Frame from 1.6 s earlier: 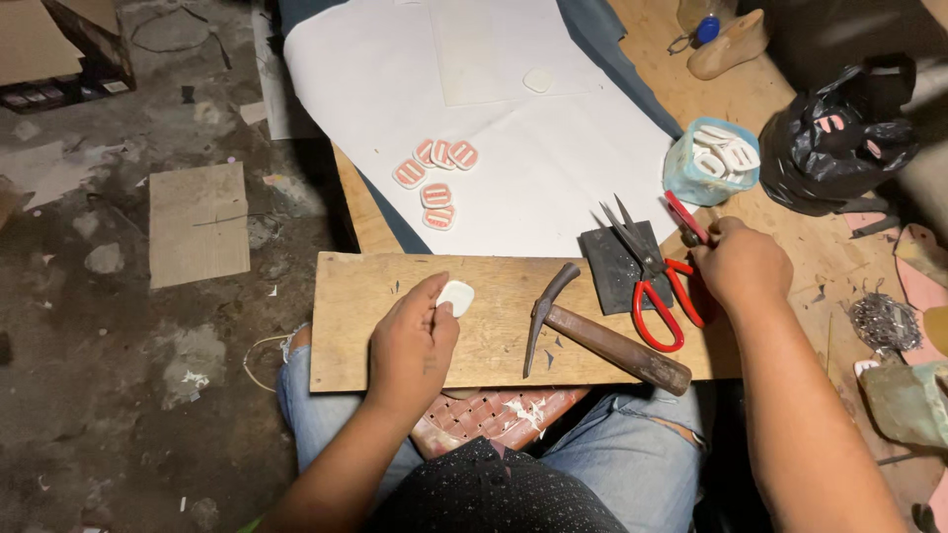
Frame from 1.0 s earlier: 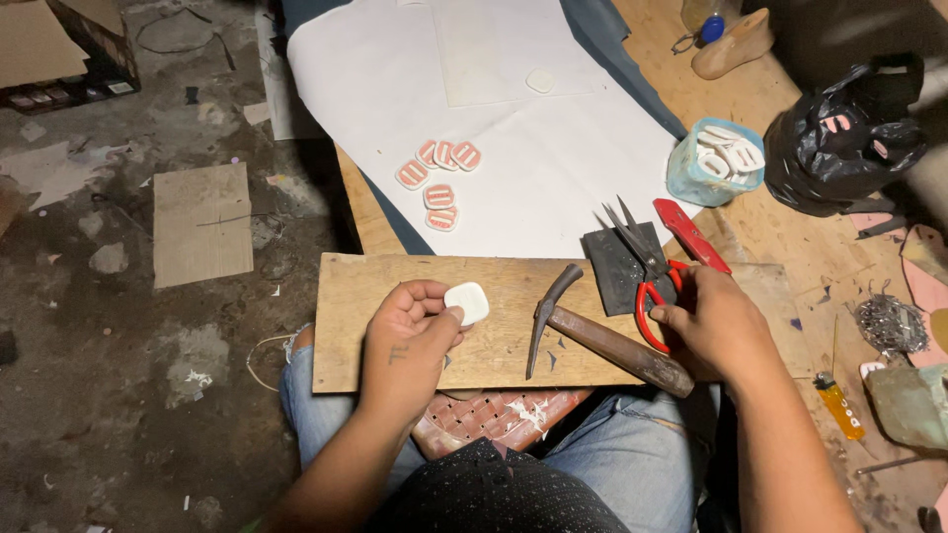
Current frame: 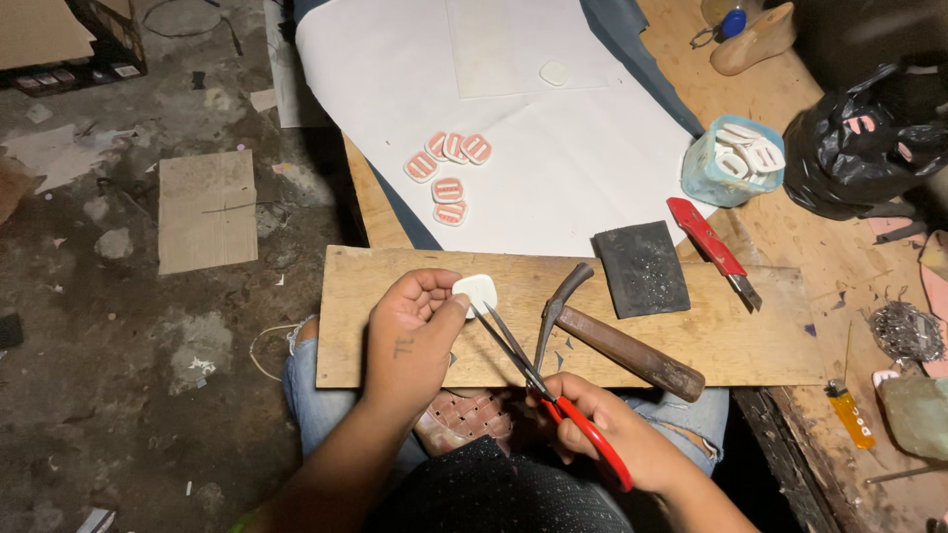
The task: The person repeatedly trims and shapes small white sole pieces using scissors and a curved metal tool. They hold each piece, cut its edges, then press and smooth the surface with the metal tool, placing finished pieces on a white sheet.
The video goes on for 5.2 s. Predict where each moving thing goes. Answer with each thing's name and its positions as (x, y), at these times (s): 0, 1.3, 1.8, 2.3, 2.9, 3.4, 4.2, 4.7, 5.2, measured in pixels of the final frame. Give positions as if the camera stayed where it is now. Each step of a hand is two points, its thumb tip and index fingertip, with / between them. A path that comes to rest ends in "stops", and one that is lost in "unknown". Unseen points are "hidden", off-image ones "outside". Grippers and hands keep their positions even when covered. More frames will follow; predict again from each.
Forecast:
left hand: (464, 298)/(460, 280) (466, 298)/(460, 283) (458, 294)/(473, 281) (456, 298)/(470, 287) (468, 310)/(472, 288) (460, 296)/(478, 315) (467, 308)/(465, 279) (459, 295)/(474, 306) (460, 304)/(472, 315)
right hand: (553, 428)/(537, 412) (537, 416)/(530, 411) (555, 414)/(531, 417) (545, 425)/(543, 416) (560, 420)/(529, 424) (561, 415)/(538, 424) (559, 415)/(532, 417) (550, 419)/(537, 421) (550, 429)/(549, 421)

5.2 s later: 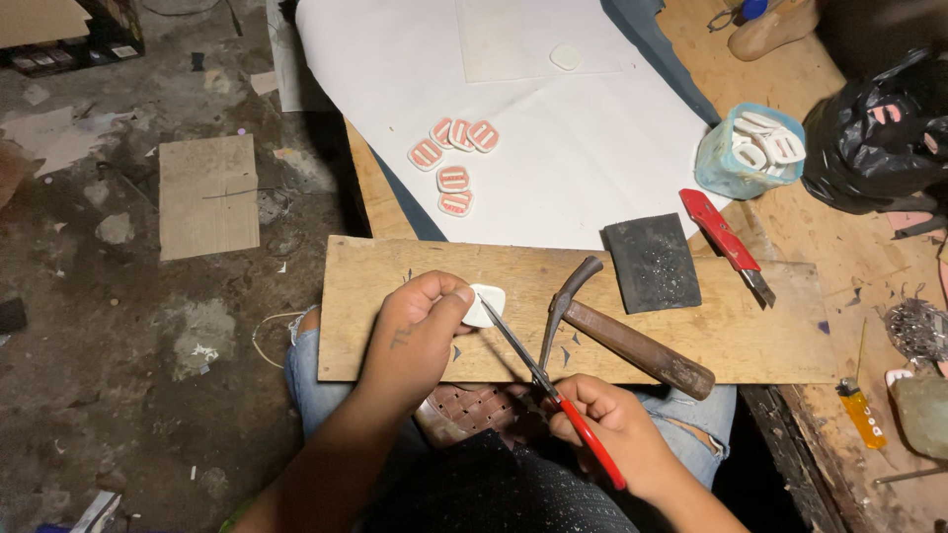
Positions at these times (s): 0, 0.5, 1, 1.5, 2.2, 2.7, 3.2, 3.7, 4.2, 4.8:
red-handled scissors: (547, 385) (550, 387) (549, 382) (541, 379) (541, 374) (544, 388) (552, 392) (546, 384) (676, 263) (685, 259)
wooden-handled hammer with curved head: (616, 336) (616, 336) (616, 336) (616, 336) (616, 336) (616, 336) (616, 336) (616, 336) (616, 336) (596, 325)
left hand: (465, 296)/(477, 308) (476, 300)/(485, 284) (462, 292)/(470, 276) (476, 299)/(478, 283) (470, 303)/(475, 290) (466, 298)/(472, 279) (463, 288)/(479, 297) (463, 288)/(479, 296) (464, 311)/(469, 290) (473, 316)/(476, 297)
right hand: (554, 423)/(553, 414) (567, 410)/(541, 413) (548, 422)/(559, 410) (558, 415)/(550, 387) (555, 416)/(563, 392) (545, 429)/(536, 409) (575, 411)/(541, 419) (555, 421)/(553, 412) (669, 301)/(708, 286) (589, 350)/(609, 316)

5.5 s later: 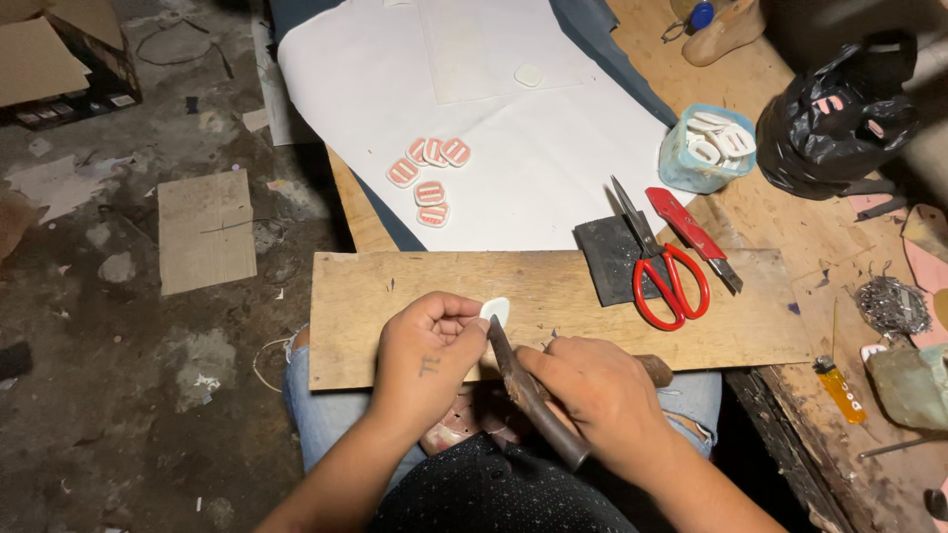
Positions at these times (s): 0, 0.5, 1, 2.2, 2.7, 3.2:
wooden-handled hammer with curved head: (545, 392) (568, 396) (555, 396) (549, 406) (563, 398) (580, 308)
small white rounded square piece: (495, 312) (507, 350) (491, 329) (505, 333) (514, 342) (488, 314)
left hand: (484, 325)/(485, 312) (485, 344)/(492, 337) (475, 345)/(481, 324) (492, 350)/(496, 338) (491, 344)/(497, 338) (479, 339)/(480, 321)
right hand: (527, 392)/(520, 356) (537, 401)/(535, 372) (530, 389)/(544, 369) (513, 407)/(525, 389) (523, 402)/(543, 387) (568, 334)/(574, 317)

